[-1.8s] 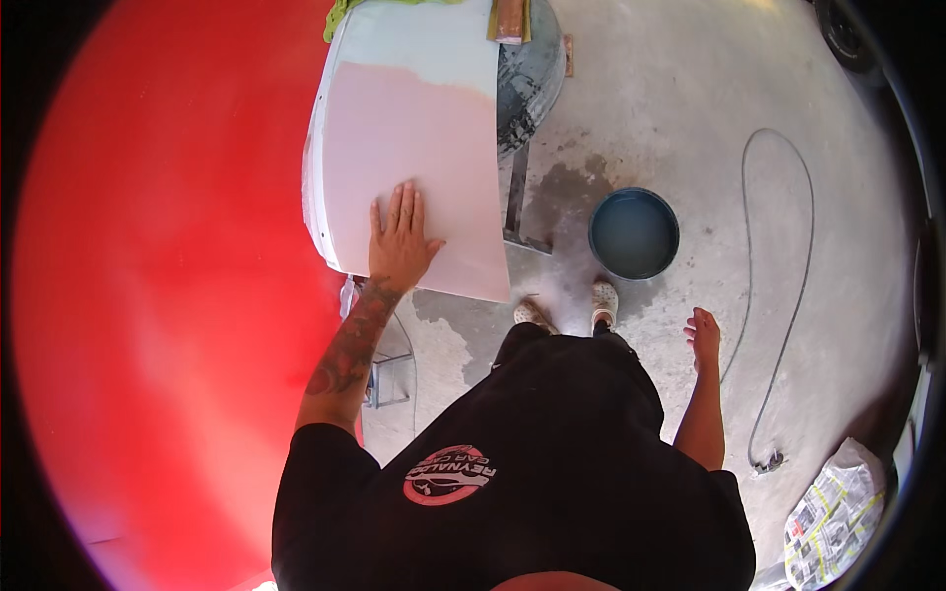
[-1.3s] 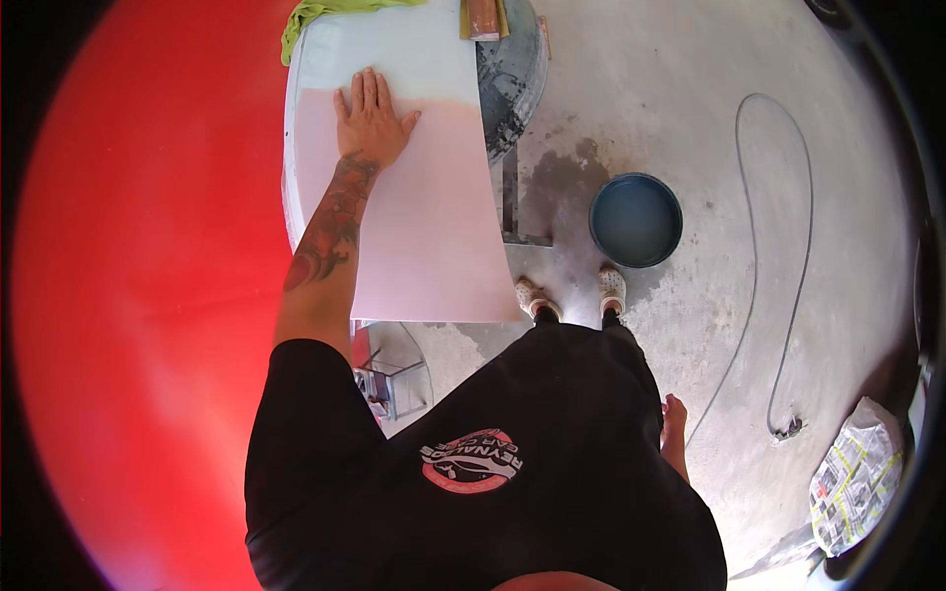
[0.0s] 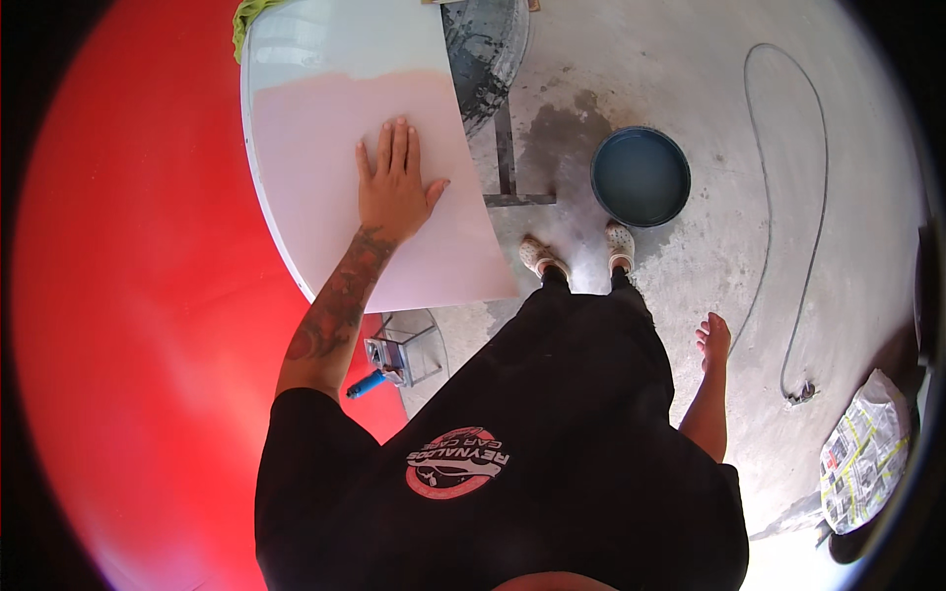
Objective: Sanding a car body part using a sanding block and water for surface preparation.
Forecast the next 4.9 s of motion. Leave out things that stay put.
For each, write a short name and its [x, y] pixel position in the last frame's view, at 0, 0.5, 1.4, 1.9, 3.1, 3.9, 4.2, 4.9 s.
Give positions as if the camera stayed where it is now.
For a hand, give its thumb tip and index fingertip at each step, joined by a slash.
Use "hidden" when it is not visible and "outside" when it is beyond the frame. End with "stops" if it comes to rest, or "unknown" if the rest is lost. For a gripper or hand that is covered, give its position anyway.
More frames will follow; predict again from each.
left hand: [442, 180]/[411, 129] [439, 118]/[408, 73] [442, 236]/[403, 191] [454, 284]/[411, 245] [490, 335]/[443, 297] [384, 189]/[340, 151] [363, 98]/[322, 65] [402, 177]/[358, 139]
right hand: [711, 313]/[707, 313] [696, 337]/[693, 337] [703, 293]/[701, 292] [694, 280]/[693, 281] [686, 266]/[685, 267] [691, 277]/[689, 276] [693, 291]/[691, 290] [686, 277]/[684, 278]

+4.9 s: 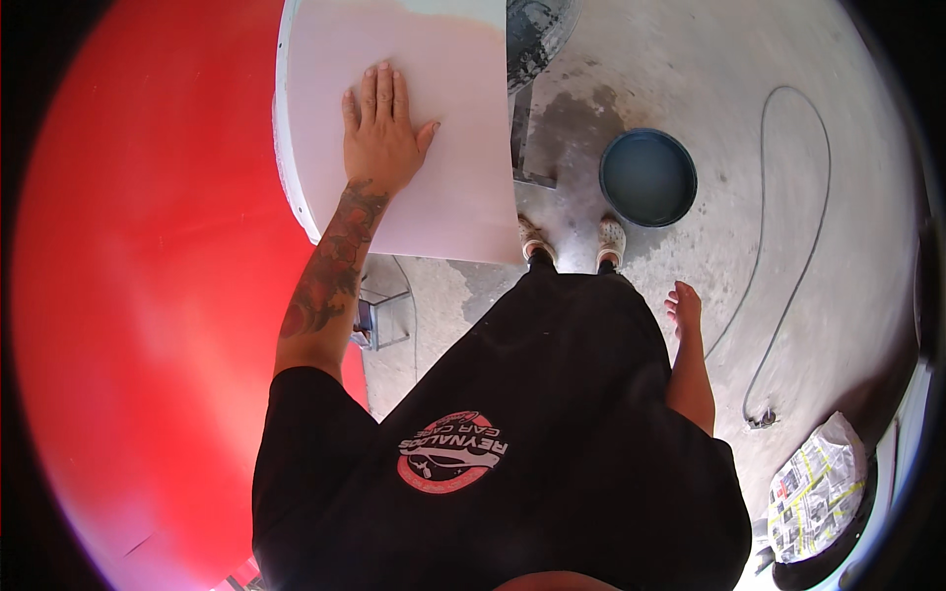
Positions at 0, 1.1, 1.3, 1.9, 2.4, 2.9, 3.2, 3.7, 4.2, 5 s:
left hand: [431, 119]/[395, 72] [458, 250]/[420, 201] [445, 180]/[411, 128] [437, 68]/[399, 25] [452, 152]/[414, 103] [471, 236]/[433, 188] [486, 274]/[446, 228] unknown
right hand: [677, 281]/[674, 282] [676, 272]/[674, 273] [679, 278]/[677, 278] [684, 308]/[681, 307] [683, 285]/[680, 285] [679, 280]/[677, 281] [680, 274]/[677, 276] [678, 267]/[676, 267] stops

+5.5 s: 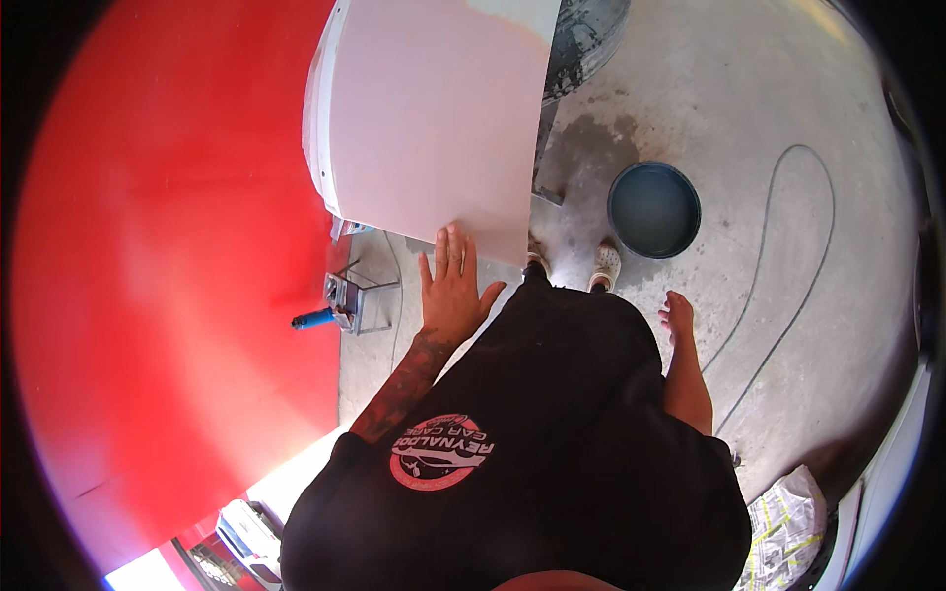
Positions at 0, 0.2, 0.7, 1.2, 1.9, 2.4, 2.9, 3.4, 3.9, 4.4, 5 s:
wooden sanding block wrapped in sandpaper: hidden hidden outside outside outside outside [733, 6] [770, 109] [761, 265] [681, 248] [644, 264]
lime green cloth: hidden hidden outside outside outside outside outside outside outside [658, 201] [644, 217]
right hand: [669, 290]/[665, 292] [668, 290]/[665, 292] [663, 290]/[661, 290] [682, 315]/[679, 315] [679, 370]/[677, 376] [796, 328]/[791, 331] [768, 76]/[746, 65] [785, 104]/[756, 98] [782, 263]/[761, 247] [688, 235]/[682, 238] [643, 242]/[639, 245]

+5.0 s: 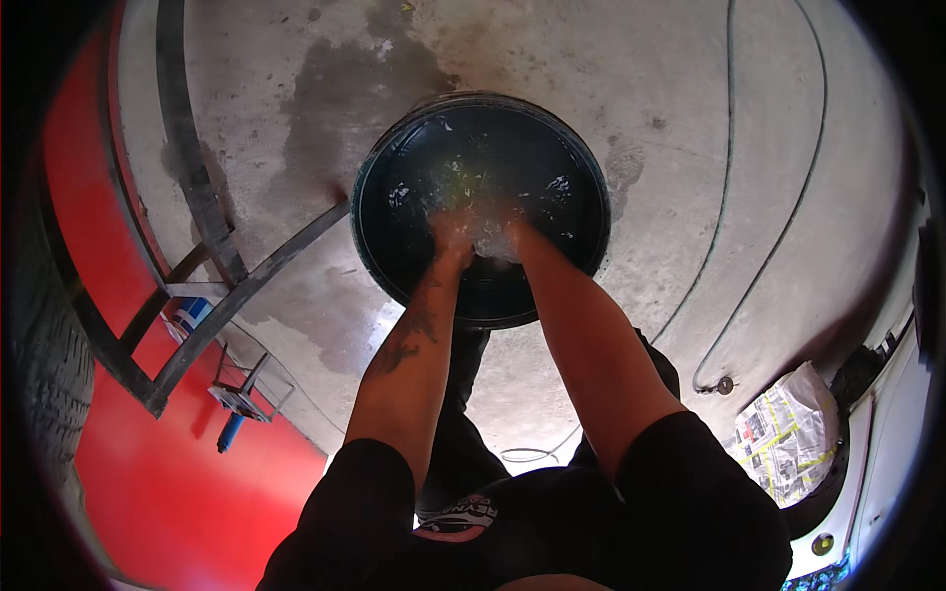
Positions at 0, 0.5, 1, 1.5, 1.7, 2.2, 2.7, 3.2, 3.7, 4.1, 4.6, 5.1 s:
wooden sanding block wrapped in sandpaper: [495, 241] [520, 279] [524, 437] outside hidden hidden hidden hidden hidden hidden hidden hidden
lime green cloth: [455, 189] [391, 292] [309, 556] hidden hidden hidden hidden hidden hidden hidden hidden hidden
left hand: [458, 206]/[457, 203] [363, 258]/[392, 219] [258, 501]/[281, 415] unknown
right hand: [482, 203]/[478, 205] [543, 240]/[498, 257] [590, 350]/[475, 357] [311, 574]/[303, 516] outside/[142, 583] unknown

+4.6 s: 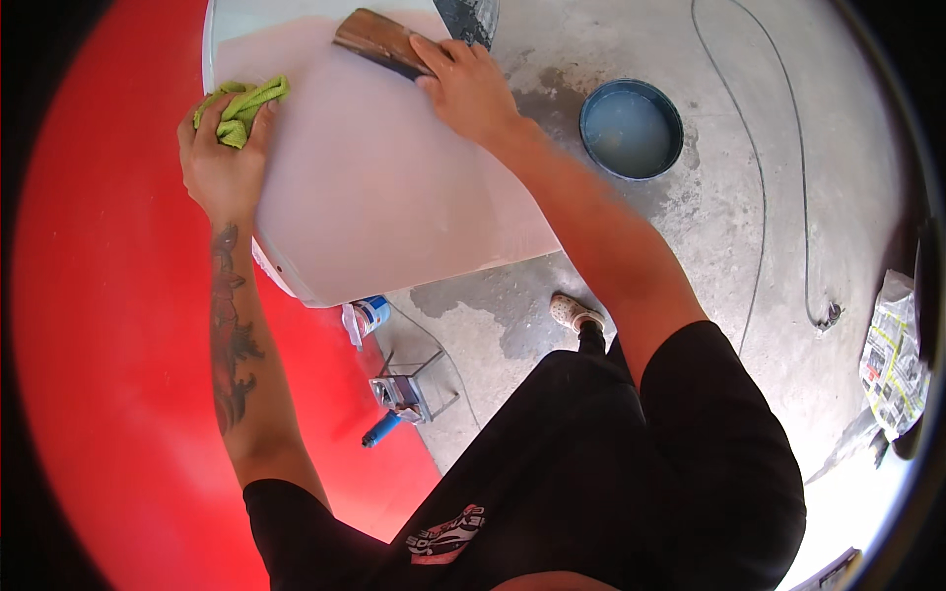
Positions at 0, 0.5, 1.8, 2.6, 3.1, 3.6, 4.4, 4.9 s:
wooden sanding block wrapped in sandpaper: [392, 47] [360, 46] [448, 253] [400, 108] [393, 146] [408, 187] [416, 99] [405, 86]
left hand: [271, 105]/[235, 95] [267, 97]/[238, 87] [254, 116]/[221, 106] [255, 112]/[223, 102] [253, 114]/[221, 104] [249, 119]/[217, 106] [250, 108]/[218, 94] [252, 109]/[220, 97]
right hand: [427, 98]/[416, 54] [393, 84]/[387, 42] [484, 283]/[466, 243] [438, 151]/[427, 109] [432, 193]/[421, 146] [454, 237]/[438, 197] [461, 147]/[447, 110] [443, 126]/[434, 86]

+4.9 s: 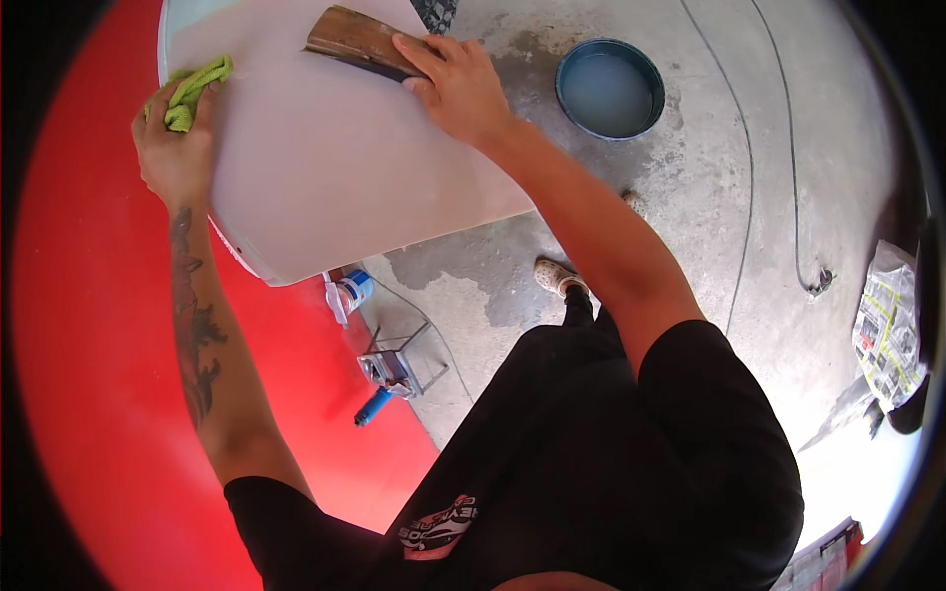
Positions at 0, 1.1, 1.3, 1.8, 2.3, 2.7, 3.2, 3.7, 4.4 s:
wooden sanding block wrapped in sandpaper: [370, 46] [355, 144] [348, 116] [344, 93] [378, 71] [399, 176] [417, 177] [441, 187] [404, 53]
right hand: [411, 85]/[399, 44] [400, 195]/[384, 143] [396, 166]/[378, 113] [380, 144]/[372, 92] [414, 123]/[408, 71] [444, 230]/[428, 175] [463, 228]/[446, 179] [488, 227]/[470, 187] [447, 105]/[435, 64]

